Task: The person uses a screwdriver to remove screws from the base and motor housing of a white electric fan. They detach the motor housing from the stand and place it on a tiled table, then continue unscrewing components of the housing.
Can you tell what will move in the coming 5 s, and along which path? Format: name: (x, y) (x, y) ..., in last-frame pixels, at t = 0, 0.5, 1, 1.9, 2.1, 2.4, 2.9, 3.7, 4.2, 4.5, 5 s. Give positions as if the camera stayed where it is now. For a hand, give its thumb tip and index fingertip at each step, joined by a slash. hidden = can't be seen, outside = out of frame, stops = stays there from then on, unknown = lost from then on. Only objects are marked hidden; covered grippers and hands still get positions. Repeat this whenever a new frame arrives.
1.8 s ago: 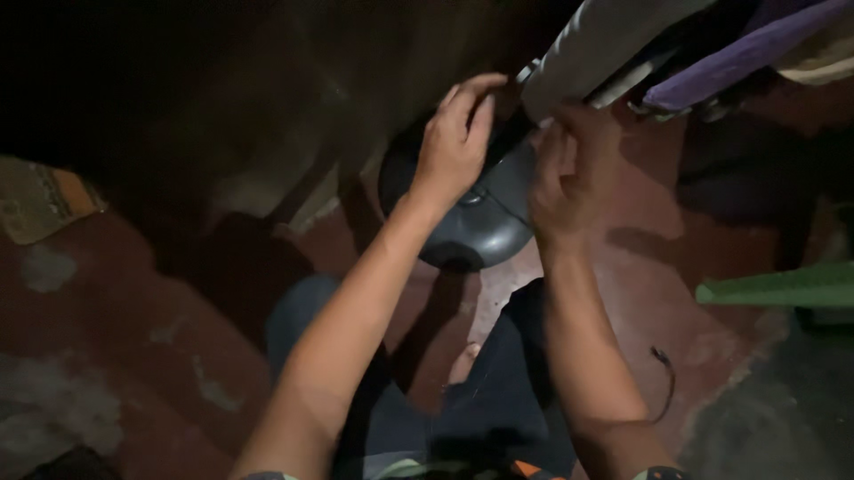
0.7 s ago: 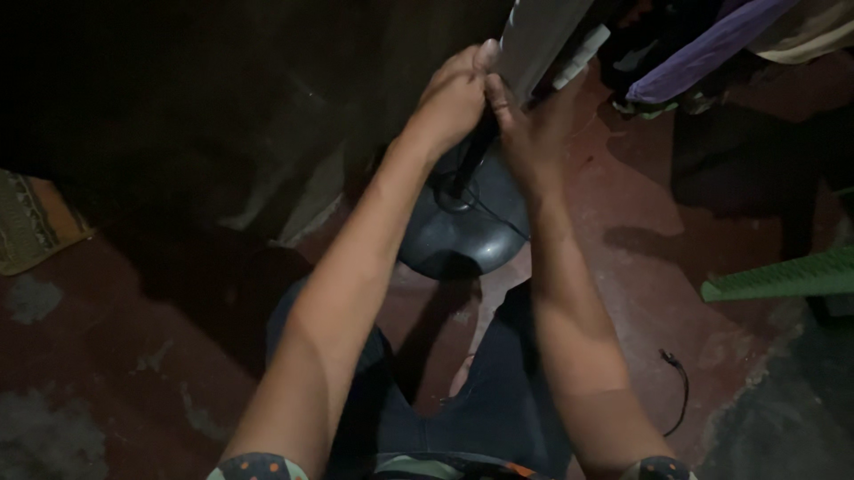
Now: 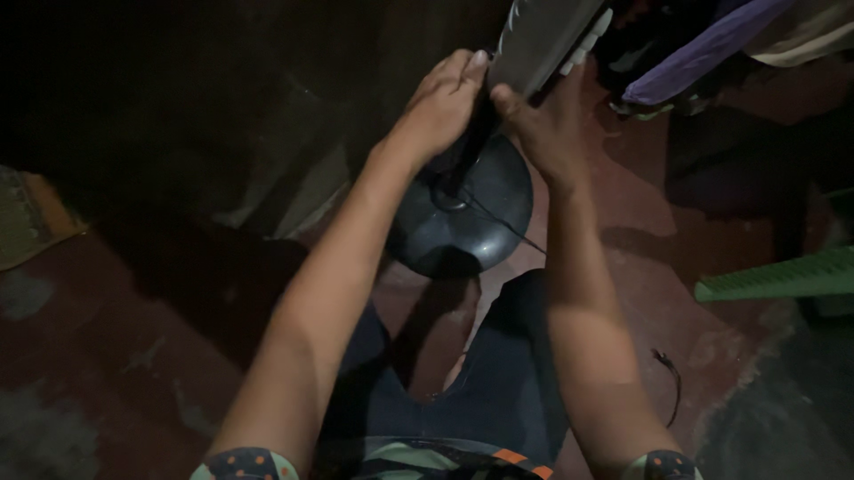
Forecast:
white fan motor housing with control column: (544, 43) (542, 43) (545, 38) (537, 48) stops
left hand: (474, 64)/(473, 77) (480, 59)/(478, 80) (478, 63)/(477, 65) (464, 59)/(474, 63) (472, 63)/(484, 69) (474, 53)/(470, 78) (477, 70)/(482, 55) (474, 48)/(482, 84) (478, 72)/(483, 66) (470, 55)/(474, 93) (481, 64)/(472, 38)
right hand: (492, 96)/(528, 41) (501, 79)/(560, 25) (503, 75)/(556, 22) (497, 73)/(553, 24) (496, 75)/(555, 19) (496, 79)/(559, 20) (498, 80)/(557, 22) (497, 85)/(551, 29) (498, 81)/(559, 27) stops

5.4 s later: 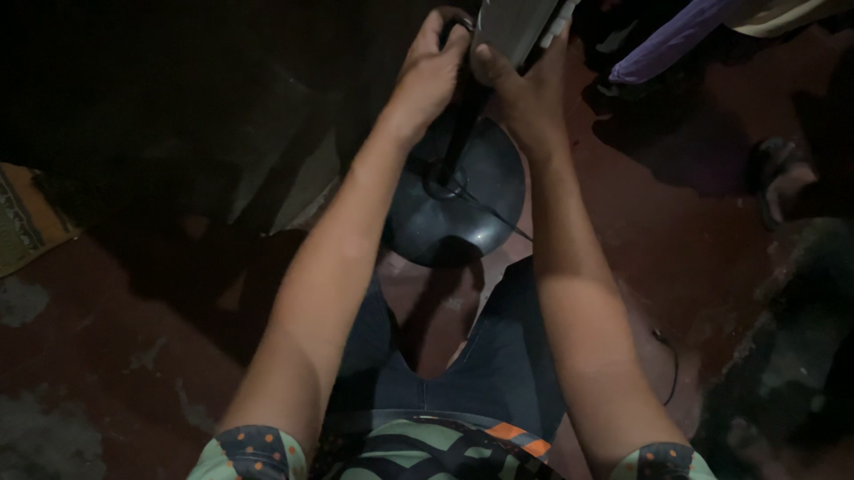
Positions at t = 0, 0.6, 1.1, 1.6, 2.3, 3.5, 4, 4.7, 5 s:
left hand: (463, 24)/(467, 15) (468, 40)/(479, 23) (466, 23)/(474, 8) (464, 50)/(465, 3) (440, 37)/outside (511, 76)/(488, 57) (519, 71)/(486, 43) (508, 52)/(492, 37) (578, 91)/(557, 83)
right hand: (478, 52)/outside (483, 56)/outside (481, 59)/outside (485, 56)/outside (505, 52)/outside unknown

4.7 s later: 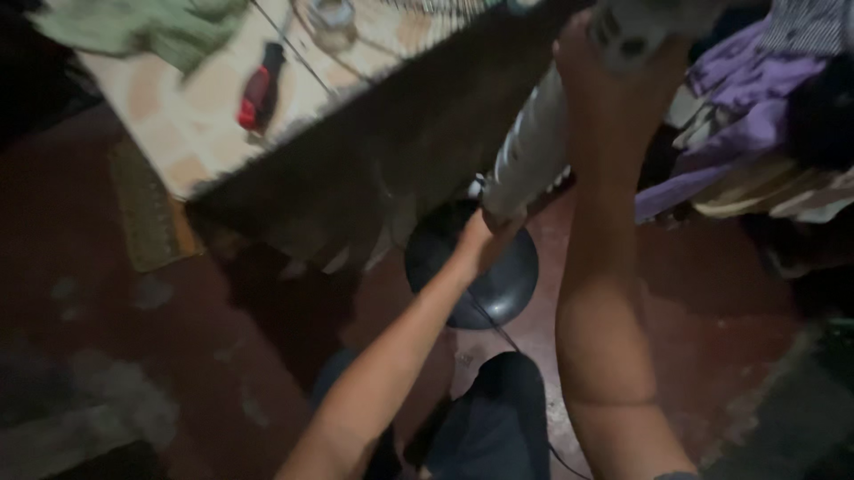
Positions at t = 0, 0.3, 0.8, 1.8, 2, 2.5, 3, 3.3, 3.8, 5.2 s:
white fan motor housing with control column: (567, 100) outside hidden outside outside outside outside outside outside outside
green cloth: (153, 24) (153, 24) (153, 24) (153, 24) (153, 24) (153, 24) (153, 24) (118, 2) (140, 8) outside
left hand: (522, 216)/(516, 201) (550, 253)/(544, 242) (580, 313)/(568, 309) (341, 72)/(358, 43) (281, 5)/(306, 7) outside outside outside outside outside
right hand: (577, 47)/(635, 20) outside outside outside outside outside outside outside outside outside

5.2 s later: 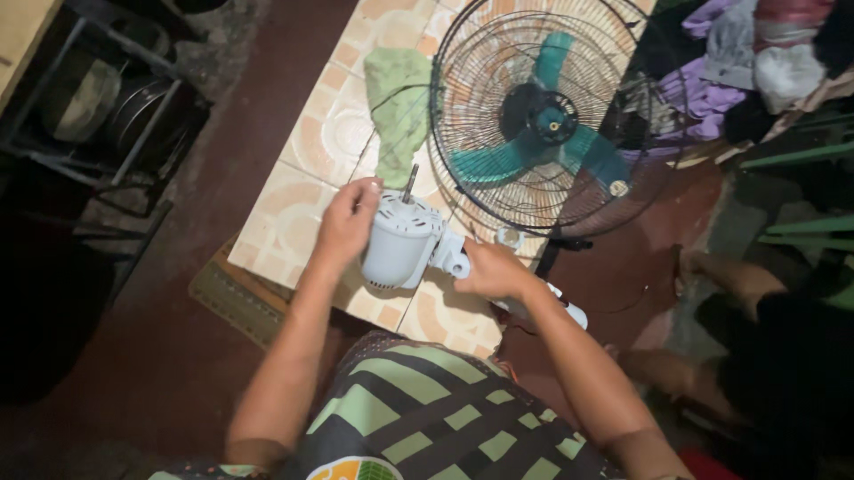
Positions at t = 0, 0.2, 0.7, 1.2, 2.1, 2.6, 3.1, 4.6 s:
left hand: (374, 187)/(377, 182) (389, 206)/(380, 182) (390, 187)/(374, 180) (387, 190)/(366, 173) (339, 244)/(343, 234) (343, 234)/(353, 249) (354, 229)/(350, 222) (343, 256)/(342, 211)
right hand: (458, 285)/(467, 257) (454, 280)/(459, 258) (450, 264)/(448, 244) (446, 265)/(444, 238) (454, 265)/(455, 233) (460, 268)/(465, 228) (457, 266)/(464, 224) (465, 280)/(466, 239)

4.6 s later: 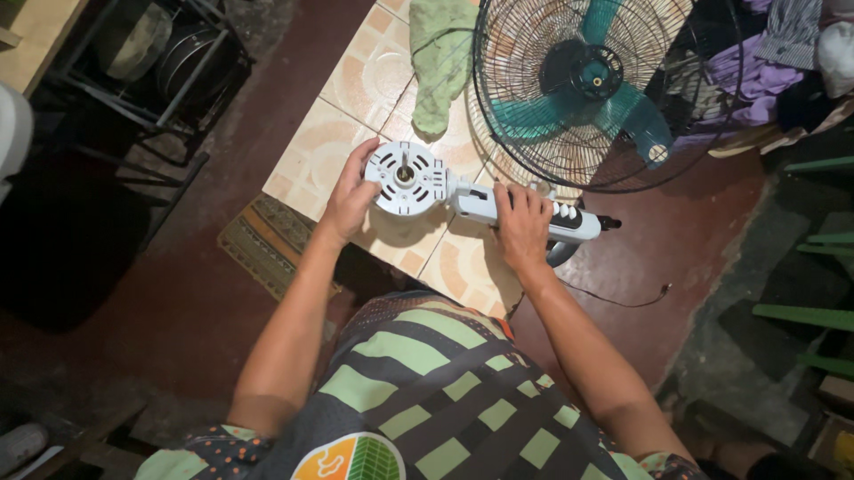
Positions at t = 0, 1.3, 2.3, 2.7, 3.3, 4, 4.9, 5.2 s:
white fan motor housing with control column: (438, 188) (434, 216) (440, 193) (441, 194) (443, 195) (433, 189) (443, 194) (442, 193)
red and black screwdriver: (521, 266) (521, 266) hidden hidden hidden (492, 256) (512, 270) (503, 269)
left hand: (375, 187)/(378, 143) (381, 208)/(377, 183) (363, 212)/(381, 196) (431, 225)/(439, 209) (449, 231)/(453, 212) (488, 221)/(492, 185) (368, 148)/(362, 134) (375, 189)/(362, 181)
right hand: (492, 230)/(498, 185) (488, 250)/(483, 207) (491, 211)/(486, 187) (480, 223)/(486, 189) (514, 253)/(521, 241) (490, 269)/(503, 250) (529, 278)/(524, 271) (518, 279)/(512, 265)

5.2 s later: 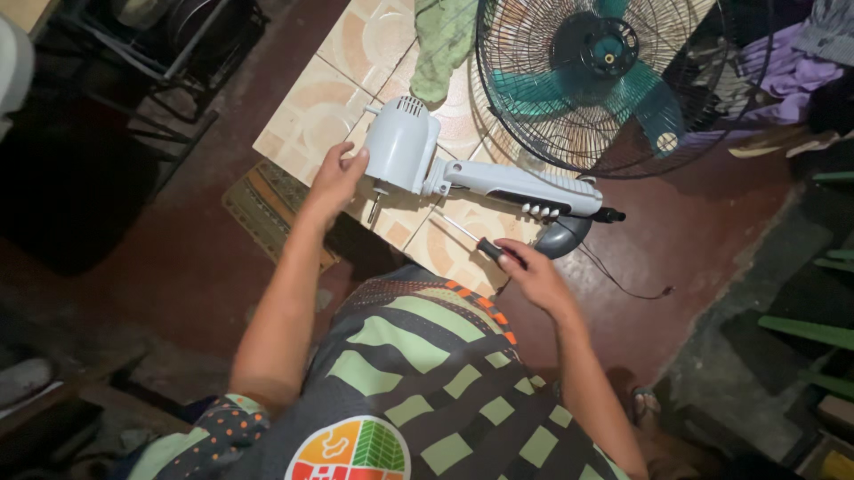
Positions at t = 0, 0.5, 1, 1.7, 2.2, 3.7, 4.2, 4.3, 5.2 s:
white fan motor housing with control column: (432, 164) (435, 166) (433, 164) (420, 150) (424, 150) (430, 166) (429, 167) (427, 167) (421, 172)
red and black screwdriver: (490, 248) (470, 233) (457, 233) (470, 229) stops
left hand: (362, 153)/(351, 144) (379, 190)/(377, 168) (380, 187)/(378, 167) (378, 181)/(380, 167) (377, 184)/(381, 169) (389, 123)/(374, 129) (398, 140)/(382, 121) (395, 147)/(377, 115) (384, 154)/(370, 117)
right hand: (501, 259)/(498, 245) (477, 246)/(478, 227) (458, 227)/(462, 213) (384, 187)/(389, 175) (385, 188)/(389, 175) (462, 181)/(466, 146) (478, 198)/(477, 165) (476, 204)/(477, 166) (475, 206)/(472, 167)

